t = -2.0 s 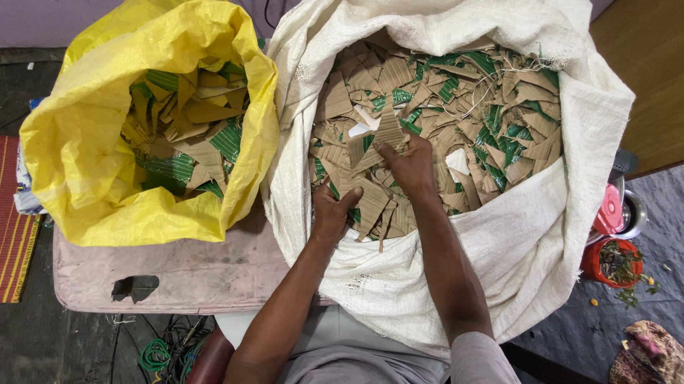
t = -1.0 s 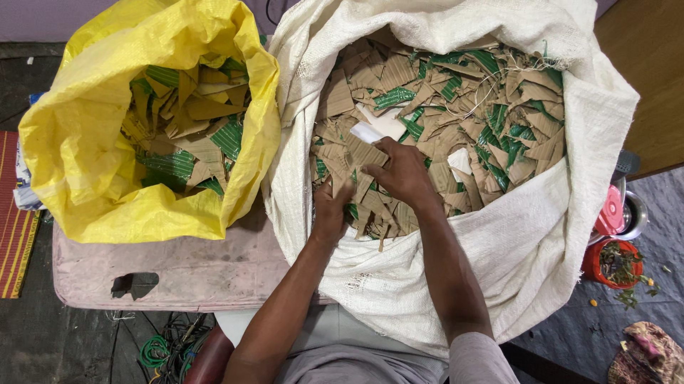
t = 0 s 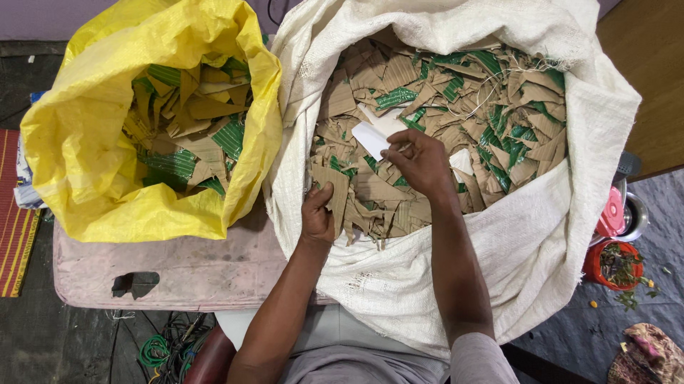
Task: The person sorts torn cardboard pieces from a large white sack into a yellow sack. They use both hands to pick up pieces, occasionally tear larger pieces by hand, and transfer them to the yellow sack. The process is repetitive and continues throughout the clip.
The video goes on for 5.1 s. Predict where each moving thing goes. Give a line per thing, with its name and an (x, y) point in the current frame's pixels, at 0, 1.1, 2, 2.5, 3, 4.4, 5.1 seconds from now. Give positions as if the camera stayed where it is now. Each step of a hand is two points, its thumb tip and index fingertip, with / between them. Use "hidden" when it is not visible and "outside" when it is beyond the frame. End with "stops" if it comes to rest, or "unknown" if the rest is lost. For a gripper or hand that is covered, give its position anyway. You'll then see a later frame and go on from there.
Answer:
bunch of brown cardboard scraps: (332, 194) (350, 190) (223, 99) hidden hidden hidden hidden
left hand: (328, 186)/(331, 170) (342, 184)/(352, 197) (212, 110)/(204, 79) (222, 86)/(185, 46) (232, 100)/(207, 59) (335, 183)/(342, 181) (329, 183)/(340, 179)
right hand: (382, 152)/(389, 139) (351, 192)/(374, 178) (374, 155)/(384, 161) (393, 141)/(401, 139) (361, 172)/(368, 145) (400, 201)/(401, 173) (388, 200)/(381, 194)

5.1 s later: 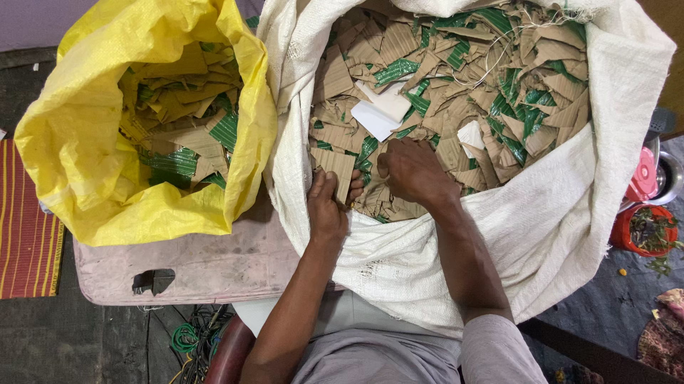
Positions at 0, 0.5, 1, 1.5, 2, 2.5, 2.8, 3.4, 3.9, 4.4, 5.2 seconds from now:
bunch of brown and green cardboard scraps: (335, 172) (348, 176) (350, 181) (338, 178) (351, 178) (349, 181) (350, 180) (350, 180) (351, 177) (356, 174) (233, 176)
left hand: (331, 172)/(343, 167) (348, 178)/(353, 184) (351, 180)/(355, 170) (332, 181)/(331, 163) (350, 181)/(356, 176) (351, 179)/(359, 175) (353, 185)/(352, 175) (351, 187)/(348, 172) (354, 185)/(351, 174) (356, 184)/(354, 175) (226, 178)/(242, 156)
right hand: (396, 184)/(387, 179) (405, 136)/(404, 135) (366, 152)/(368, 151) (379, 157)/(377, 149) (410, 131)/(408, 123) (348, 157)/(354, 139) (390, 134)/(390, 120) (406, 147)/(404, 146) (402, 144)/(400, 141) (391, 157)/(389, 143) (378, 162)/(380, 147)

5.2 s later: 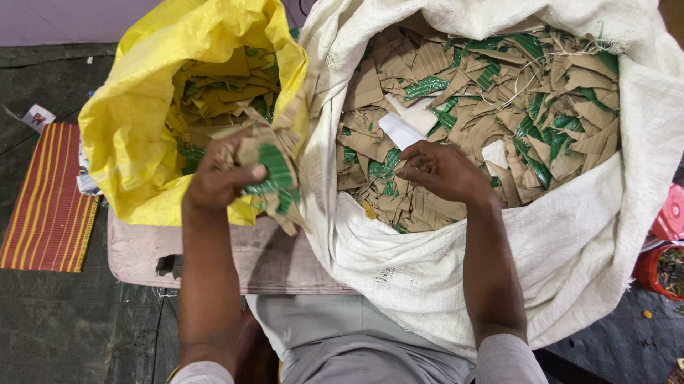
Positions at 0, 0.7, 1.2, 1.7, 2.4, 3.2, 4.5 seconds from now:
bunch of pointed cardboard scraps: hidden hidden hidden hidden (371, 180) (392, 195) (364, 188)
left hand: (261, 172)/(277, 153) (210, 77)/(193, 62) (254, 119)/(243, 106) (408, 204)/(407, 193) (373, 183)/(383, 183) (375, 188)/(395, 185) (349, 192)/(368, 196)
right hand: (401, 173)/(404, 160) (445, 130)/(458, 115) (465, 143)/(481, 122) (445, 175)/(469, 142) (440, 187)/(461, 169) (399, 177)/(404, 170) (390, 185)/(383, 182)

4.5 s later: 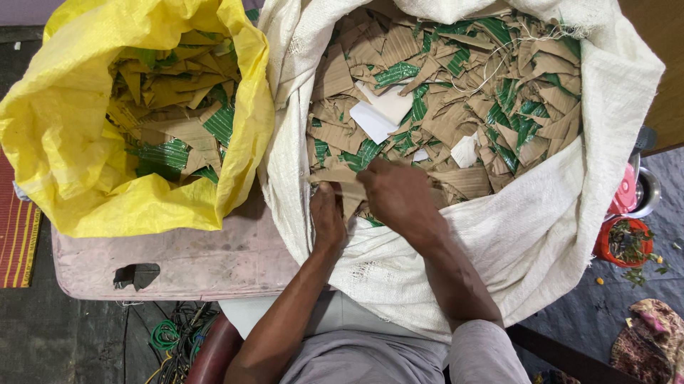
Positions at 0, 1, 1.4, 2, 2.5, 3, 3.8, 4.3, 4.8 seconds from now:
bunch of pointed cardboard scraps: (342, 185) (332, 192) (329, 190) (333, 189) (334, 187) (332, 186) (337, 189) (349, 192) (204, 104)
left hand: (326, 189)/(345, 192) (343, 186)/(352, 187) (336, 183)/(352, 191) (344, 185)/(345, 206) (344, 192)/(351, 199) (341, 193)/(343, 191) (334, 189)/(345, 199) (351, 200)/(352, 188) (208, 125)/(208, 94)
right hand: (368, 181)/(362, 178) (351, 160)/(353, 142) (369, 139)/(364, 135) (358, 186)/(353, 182) (347, 155)/(359, 128) (355, 152)/(359, 139) (346, 216)/(340, 188) (388, 186)/(396, 164) (388, 184)/(395, 153)

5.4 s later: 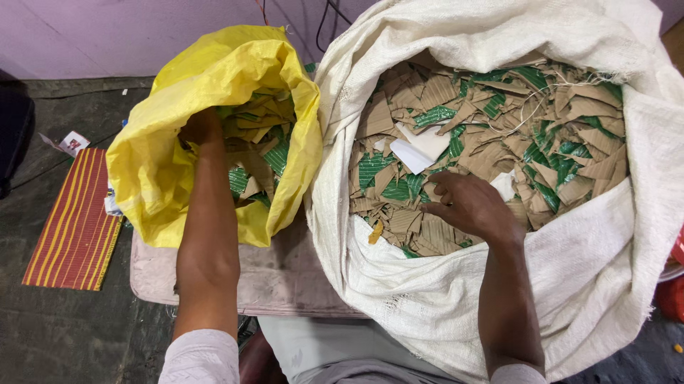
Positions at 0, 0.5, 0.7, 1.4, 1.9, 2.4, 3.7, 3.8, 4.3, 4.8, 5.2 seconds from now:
thin green film scrap: hidden hidden hidden hidden hidden hidden hidden hidden (426, 186) (426, 186) (384, 272)
left hand: (221, 104)/(197, 109) (226, 102)/(194, 106) (238, 107)/(191, 98) (378, 224)/(367, 200) outside outside/(614, 363) (408, 191)/(421, 184) (406, 193)/(414, 187) (398, 202)/(398, 199) stops
right hand: (422, 209)/(434, 178) (429, 203)/(442, 176) (433, 201)/(444, 171) (517, 172)/(525, 163) (493, 179)/(496, 176) (499, 194)/(528, 171) (436, 165)/(420, 172) (432, 169)/(417, 172) (489, 173)/(508, 152) (482, 182)/(494, 171) (416, 216)/(415, 202)

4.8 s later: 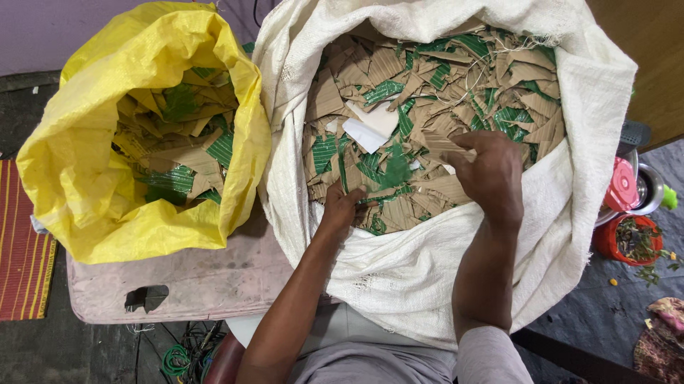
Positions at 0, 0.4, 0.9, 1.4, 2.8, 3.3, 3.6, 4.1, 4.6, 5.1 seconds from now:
thin green film scrap: (392, 169) (354, 260) (143, 341) stops
flat brown cardboard piece: hidden hidden hidden hidden hidden hidden (428, 134) (396, 184) (365, 188) (360, 187)
left hand: (364, 187)/(365, 182) (364, 188)/(367, 187) (359, 182)/(366, 173) (371, 192)/(368, 186) (206, 114)/(180, 70) (213, 118)/(196, 101) (326, 177)/(325, 173) (378, 204)/(362, 170) (367, 195)/(376, 193) (360, 192)/(370, 189)
right hand: (443, 155)/(453, 142) (383, 197)/(380, 184) (370, 187)/(372, 177) (370, 176)/(380, 167) (389, 151)/(395, 136) (464, 133)/(469, 124) (424, 157)/(437, 131) (399, 171)/(399, 155) (394, 156)/(425, 130) (400, 171)/(403, 151)

